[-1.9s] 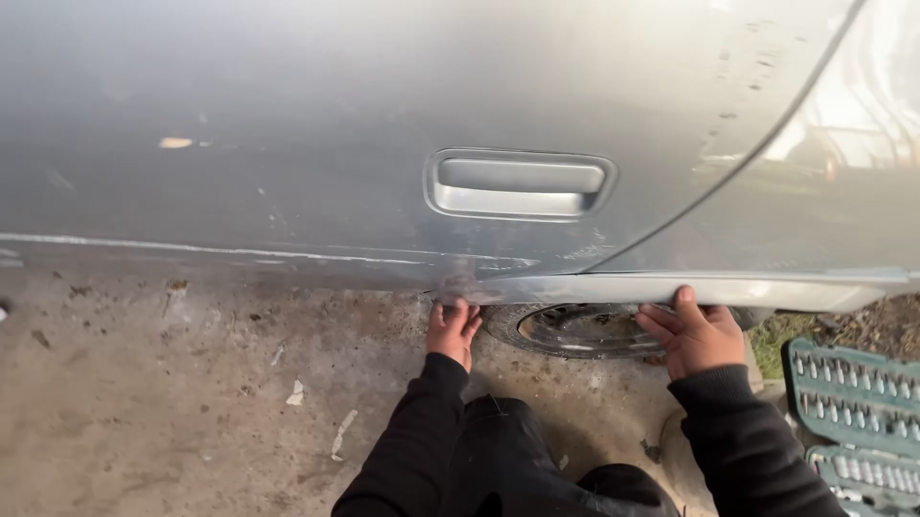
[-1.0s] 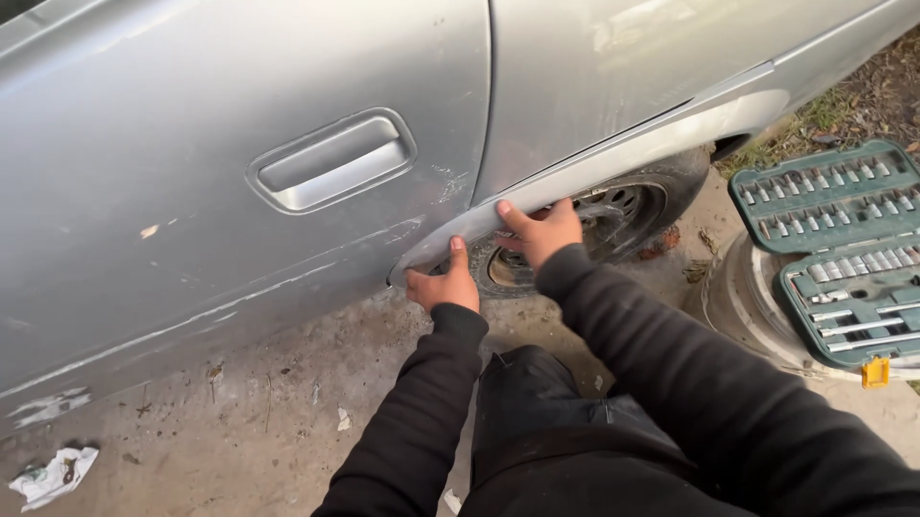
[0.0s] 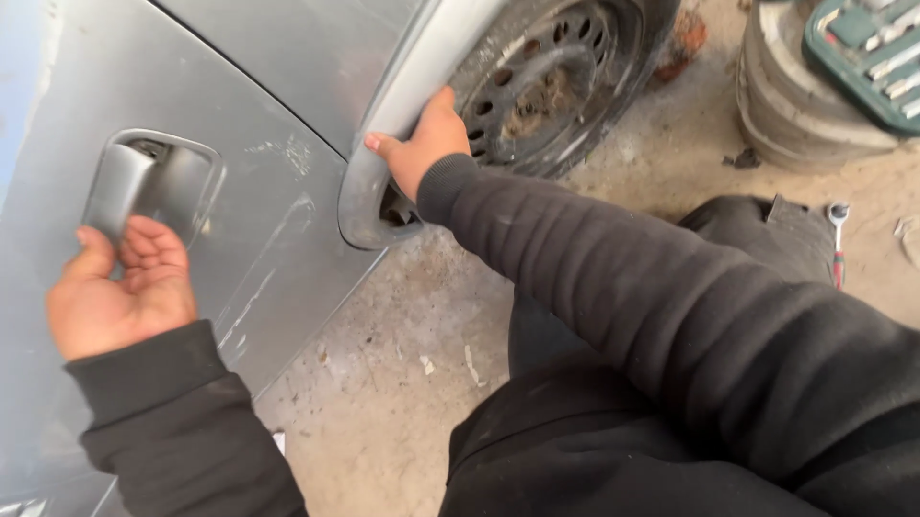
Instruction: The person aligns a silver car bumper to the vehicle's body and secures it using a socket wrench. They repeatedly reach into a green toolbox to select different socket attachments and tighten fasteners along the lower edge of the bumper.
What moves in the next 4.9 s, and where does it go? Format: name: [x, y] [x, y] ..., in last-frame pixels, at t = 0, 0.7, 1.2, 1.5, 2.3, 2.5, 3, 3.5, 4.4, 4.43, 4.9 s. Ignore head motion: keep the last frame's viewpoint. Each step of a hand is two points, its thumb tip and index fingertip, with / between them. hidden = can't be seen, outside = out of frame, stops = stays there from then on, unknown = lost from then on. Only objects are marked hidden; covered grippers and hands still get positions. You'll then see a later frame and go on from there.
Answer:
silver wheel arch bumper trim: [424, 60] [436, 30] [444, 43] [446, 38] [445, 35] [451, 32] [477, 27] [454, 42] [471, 33] [471, 33] [464, 26]
silver car door: [129, 244] [114, 243] [124, 247] [129, 259] [119, 255] [119, 255] [98, 257] [108, 255] [105, 274] [107, 273] [75, 248]
left hand: [87, 234]/[93, 234] [120, 241]/[126, 239] [122, 251]/[137, 252] [133, 249]/[148, 244] [263, 222]/[277, 235] [320, 219]/[316, 232] [96, 254]/[134, 253] [99, 223]/[151, 193] [142, 285]/[173, 267] [137, 280]/[168, 260] [93, 231]/[149, 213]
right hand: [380, 140]/[423, 100] [381, 142]/[423, 105] [389, 142]/[431, 110] [388, 147]/[428, 108] [371, 146]/[434, 107] [372, 155]/[425, 125] [380, 141]/[433, 108] [381, 153]/[415, 113] [381, 139]/[432, 110] stops

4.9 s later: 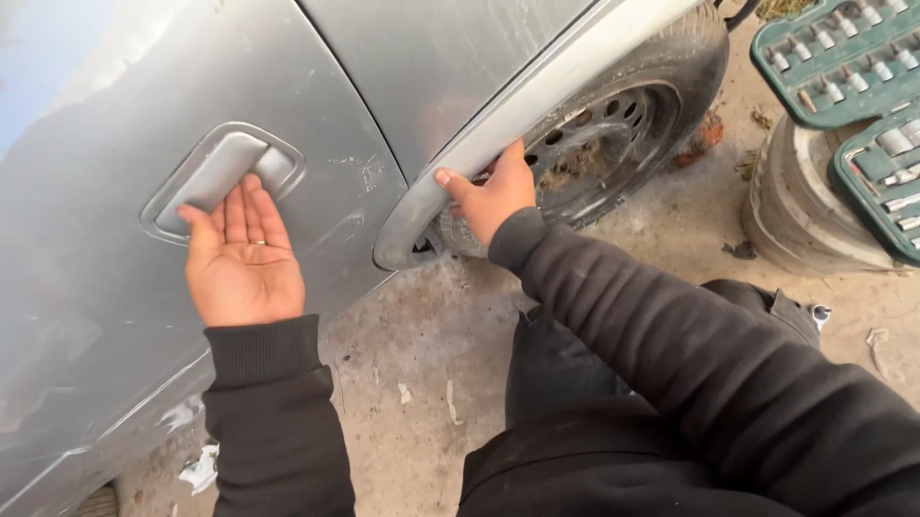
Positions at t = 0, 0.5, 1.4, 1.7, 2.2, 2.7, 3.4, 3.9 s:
silver wheel arch bumper trim: [543, 86] [511, 108] [508, 106] [519, 108] [525, 118] [514, 132] [492, 140] [483, 146]
silver car door: [151, 215] [185, 210] stops
left hand: [173, 203]/[221, 196] [401, 276]/[380, 264] [421, 242]/[415, 244] [392, 219]/[433, 226] [401, 203]/[432, 213] [398, 212]/[428, 216] [403, 190]/[434, 215] [398, 188]/[432, 210]
right hand: [441, 168]/[492, 149] [445, 171]/[482, 140] [437, 173]/[483, 151] [421, 185]/[470, 166] [455, 167]/[492, 149] [570, 81]/outside [538, 88]/outside [535, 88]/outside

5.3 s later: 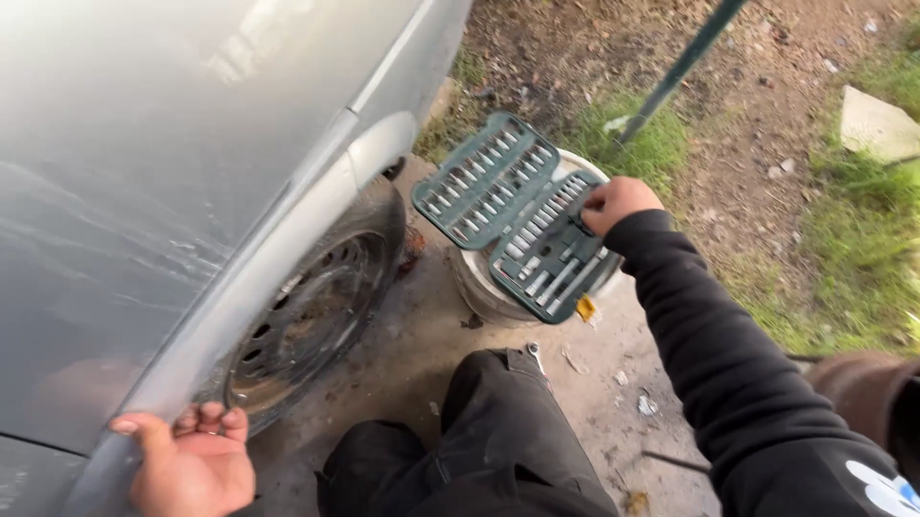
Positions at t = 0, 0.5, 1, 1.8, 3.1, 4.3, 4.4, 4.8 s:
silver wheel arch bumper trim: [266, 266] [282, 286] [285, 290] [298, 291] [277, 294] [287, 283] stops
left hand: [113, 418]/[166, 408] [166, 427]/[193, 398] [183, 427]/[172, 409] [184, 431]/[169, 420] [203, 427]/[191, 407] [221, 418]/[189, 409] stops
right hand: [591, 216]/[591, 210] [599, 194]/[597, 195] [303, 305]/[290, 289] [290, 352]/[287, 322] [250, 323]/[233, 330] [270, 346]/[233, 324] [279, 337]/[253, 320] [267, 325]/[245, 324]

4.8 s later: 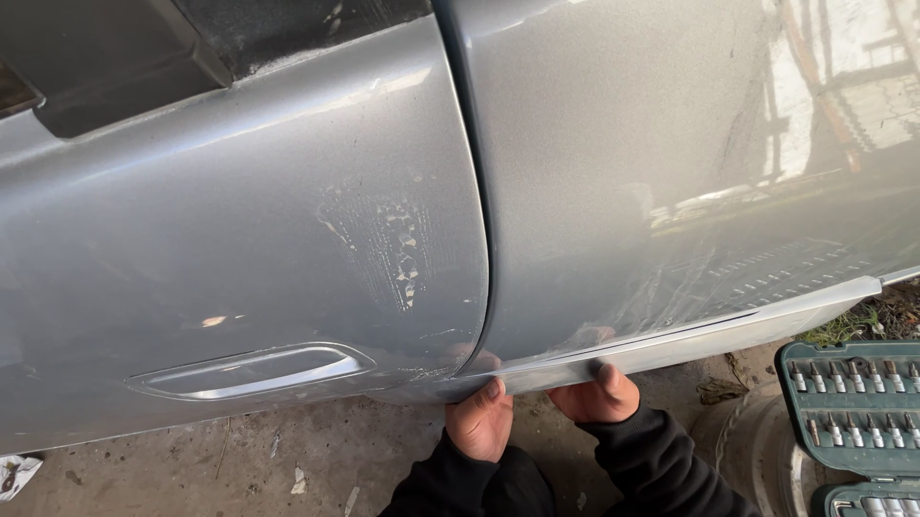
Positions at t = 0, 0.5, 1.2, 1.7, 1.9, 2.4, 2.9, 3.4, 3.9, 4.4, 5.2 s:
silver wheel arch bumper trim: [643, 352] [643, 351] [640, 360] [639, 356] [639, 356] [639, 358] [641, 361] [632, 365] [629, 359] [623, 356] [621, 355]
right hand: [608, 375]/[583, 350] [618, 374]/[581, 347] [609, 392]/[583, 365] [589, 399]/[556, 345] [578, 410]/[546, 349] [565, 407]/[542, 345] [578, 391]/[573, 379] [586, 398]/[576, 348] [585, 377]/[544, 348] [578, 382]/[555, 340] [584, 383]/[563, 327]

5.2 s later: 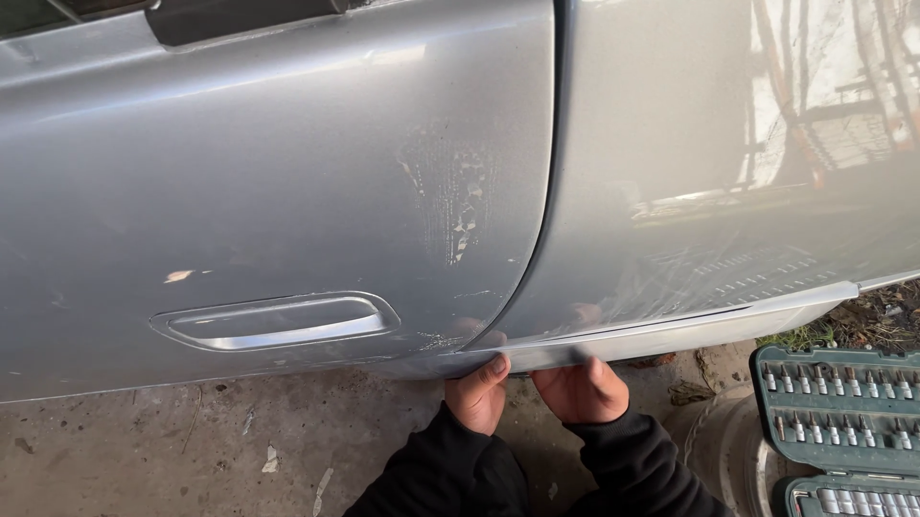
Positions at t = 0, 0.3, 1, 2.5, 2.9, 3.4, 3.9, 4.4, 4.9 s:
silver wheel arch bumper trim: [625, 342] [627, 342] [627, 342] [626, 340] [624, 339] [618, 334] [605, 326] [620, 302] [623, 302]
left hand: [500, 364]/[486, 335] [499, 365]/[486, 335] [496, 367]/[477, 328] [497, 364]/[479, 328] [497, 362]/[482, 329] [499, 354]/[492, 321] [494, 338]/[504, 328] [496, 335]/[499, 322] [508, 338]/[514, 323]
right hand: [591, 366]/[572, 312] [601, 357]/[565, 311] [614, 350]/[571, 319] [569, 392]/[565, 328] [567, 399]/[555, 323] [547, 368]/[542, 322] [530, 357]/[540, 340] outside [845, 490]/[840, 482]

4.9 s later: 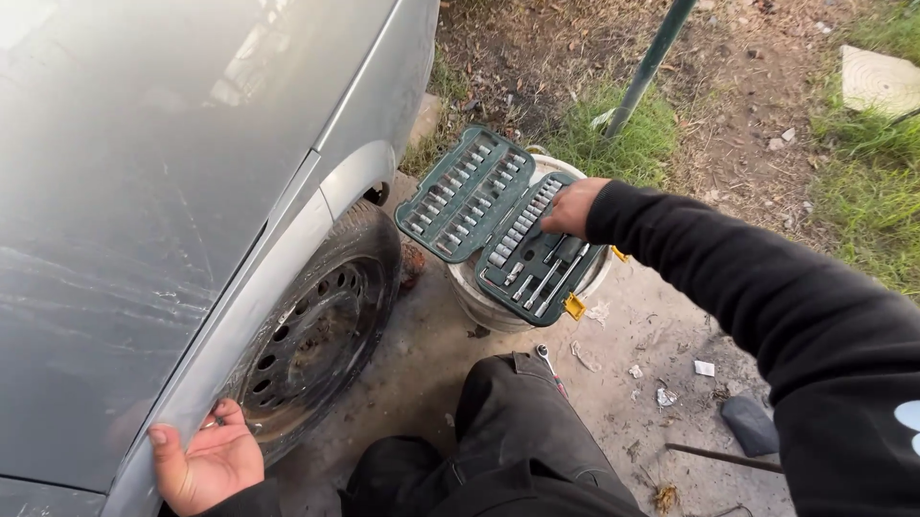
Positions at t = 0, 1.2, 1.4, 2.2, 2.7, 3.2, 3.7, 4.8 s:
silver wheel arch bumper trim: [252, 302] [245, 308] [243, 315] [279, 333] [235, 334] [264, 328] [273, 332] [216, 385]
black-handled socket driver: [565, 248] [542, 222] [521, 232] [532, 208] [535, 216] [419, 300] [368, 390] outside
left hand: [159, 433]/[170, 412] [153, 439]/[162, 416] [151, 443]/[163, 420] [229, 421]/[227, 407] [164, 434]/[142, 416] [202, 412]/[185, 396] [239, 409]/[224, 399] outside
right hand: [561, 225]/[557, 223] [568, 213]/[546, 213] [536, 228]/[513, 230] [557, 213]/[548, 199] [547, 228]/[544, 209] [451, 316]/[441, 272] [407, 382]/[408, 362] outside

